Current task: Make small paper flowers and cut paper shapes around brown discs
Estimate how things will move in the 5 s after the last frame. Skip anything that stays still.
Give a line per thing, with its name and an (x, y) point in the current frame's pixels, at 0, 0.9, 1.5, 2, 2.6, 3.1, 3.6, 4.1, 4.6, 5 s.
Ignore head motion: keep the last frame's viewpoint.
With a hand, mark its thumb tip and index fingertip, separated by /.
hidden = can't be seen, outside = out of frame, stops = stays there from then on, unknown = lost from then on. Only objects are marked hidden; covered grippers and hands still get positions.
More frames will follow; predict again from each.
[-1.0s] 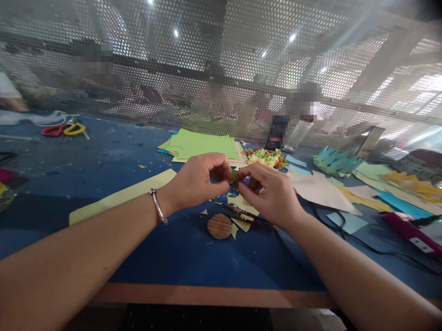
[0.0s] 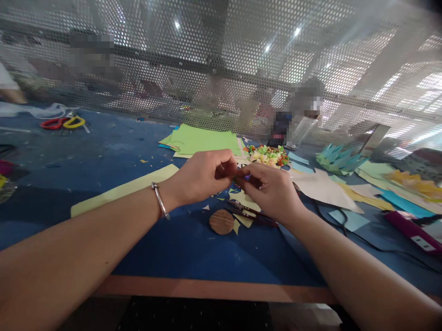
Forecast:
small green paper flower: (238, 171) (241, 166) (239, 167) (234, 169) (213, 144) (206, 134) (212, 140) (218, 149) (219, 151) (220, 152)
blue hot glue gun: (247, 179) (247, 179) (247, 179) (247, 179) (247, 180) (256, 159) (269, 140) (268, 149) stops
left hand: (228, 181)/(234, 177) (232, 173)/(235, 169) (230, 171)/(234, 174) (224, 170)/(227, 171) (209, 148)/(207, 146) (204, 139)/(200, 137) (213, 142)/(206, 141) (217, 152)/(212, 149) (217, 155)/(214, 153) (216, 157)/(213, 154)
right hand: (240, 180)/(237, 181) (247, 171)/(239, 167) (246, 170)/(239, 172) (244, 170)/(238, 169) (247, 184)/(254, 187) (256, 159)/(261, 162) (279, 147)/(280, 152) (261, 162)/(272, 177) (265, 165)/(268, 175) (264, 162)/(257, 167)

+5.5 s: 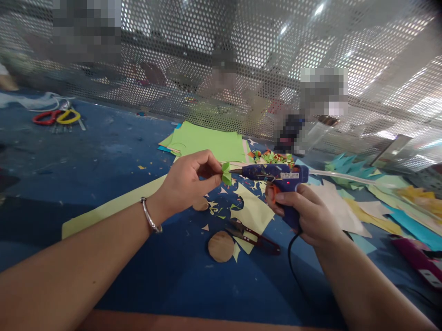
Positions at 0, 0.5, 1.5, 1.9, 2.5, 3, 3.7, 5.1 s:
small green paper flower: (227, 174) (227, 176) (226, 177) (226, 177) (223, 169) (215, 152) (220, 161) (236, 190)
blue hot glue gun: (284, 179) (282, 181) (282, 182) (283, 182) (281, 181) (261, 190) (243, 193) hidden
tiny pale yellow paper piece: hidden hidden hidden hidden hidden (211, 209) (208, 211) (242, 193)
left hand: (221, 179)/(219, 176) (221, 180)/(220, 177) (220, 181)/(220, 179) (220, 180)/(220, 178) (223, 173)/(217, 171) (213, 157)/(207, 156) (218, 165)/(215, 164) (229, 191)/(231, 191)
right hand: (272, 195)/(278, 209) (270, 197)/(285, 212) (268, 197)/(286, 211) (268, 198)/(285, 211) (268, 195)/(282, 211) (252, 195)/(256, 205) (221, 213)/(215, 208) (250, 193)/(244, 193)

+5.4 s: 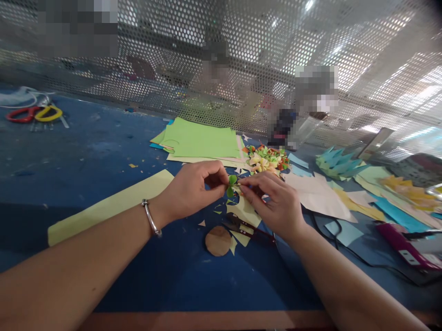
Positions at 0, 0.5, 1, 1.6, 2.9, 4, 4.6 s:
small green paper flower: (231, 186) (232, 187) (232, 187) (234, 180) (231, 175) (272, 157) hidden
left hand: (224, 188)/(227, 188) (224, 188)/(227, 188) (223, 188)/(227, 189) (229, 183)/(228, 182) (224, 178)/(224, 180) (188, 160)/(187, 163) (186, 178)/(180, 170)
right hand: (245, 188)/(239, 188) (242, 188)/(237, 184) (240, 189)/(237, 186) (244, 187)/(241, 175) (239, 187)/(240, 183) (276, 155)/(278, 161) (245, 223)/(247, 226)

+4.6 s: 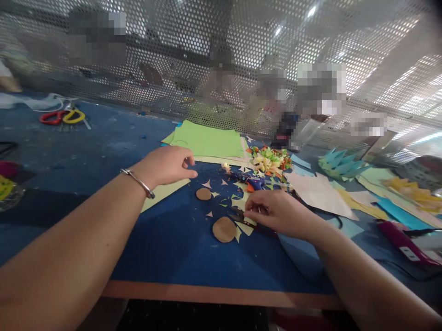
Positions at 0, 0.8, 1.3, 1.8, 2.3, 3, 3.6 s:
dark thread snips: (246, 219) (242, 215) (241, 214) (241, 214) (241, 214) (255, 208) (252, 207)
left hand: (195, 173)/(189, 166) (209, 157)/(208, 153) (231, 159)/(227, 151) (232, 159)/(226, 151) (224, 155)/(223, 153) (228, 157)/(221, 152) (218, 150)/(217, 154)

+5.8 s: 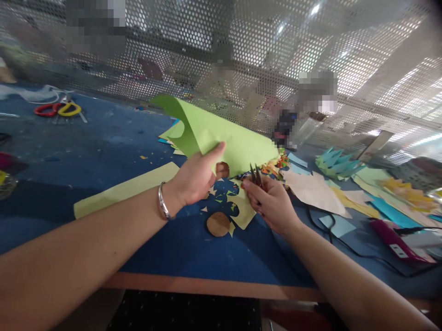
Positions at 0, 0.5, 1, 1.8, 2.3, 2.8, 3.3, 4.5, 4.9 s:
dark thread snips: (257, 179) (235, 218) (255, 195) (258, 187) (254, 188) (251, 192) (250, 198) stops
large brown disc: (218, 224) (219, 222) (230, 200) (236, 192) (234, 190) (233, 191) (231, 194) stops
light green paper sheet: (218, 138) (220, 147) (227, 158) (222, 156) stops
left hand: (224, 143)/(233, 144) (221, 144)/(229, 154) (230, 157)/(225, 172) (235, 190)/(238, 181) (234, 185)/(238, 179) (236, 185)/(238, 182) (233, 182)/(233, 187) (233, 188)/(236, 185) (234, 189)/(237, 185)
right hand: (241, 183)/(245, 190) (223, 231)/(221, 213) (240, 199)/(242, 201) (242, 190)/(244, 184) (237, 195)/(241, 179) (236, 201)/(237, 180) (238, 204)/(235, 184) (239, 203)/(231, 181) (240, 202)/(233, 181)

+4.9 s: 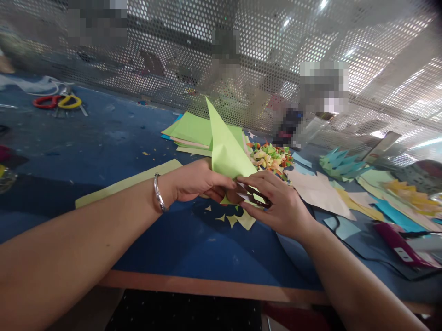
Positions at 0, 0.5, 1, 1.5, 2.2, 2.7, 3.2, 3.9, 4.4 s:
dark thread snips: (256, 198) (255, 198) (253, 198) (270, 186) (263, 180) (269, 182) stops
large brown disc: (234, 195) (233, 195) (233, 195) (234, 164) (239, 151) (249, 169) stops
light green paper sheet: (229, 154) (228, 154) (228, 155) (216, 138) (210, 136) (213, 155) (214, 158) (215, 157) (213, 150)
left hand: (240, 189)/(243, 184) (243, 187)/(244, 182) (244, 189)/(244, 181) (239, 163)/(234, 149) (244, 153)/(236, 143) (255, 169)/(246, 159) (254, 169)/(245, 155) (250, 170)/(241, 160) (250, 169)/(242, 161)
right hand: (246, 202)/(238, 180) (244, 202)/(237, 179) (245, 202)/(237, 180) (253, 186)/(255, 177) (263, 170)/(251, 187) (269, 167)/(258, 189) (269, 167)/(260, 190) (268, 168)/(263, 192) (269, 167)/(263, 193)

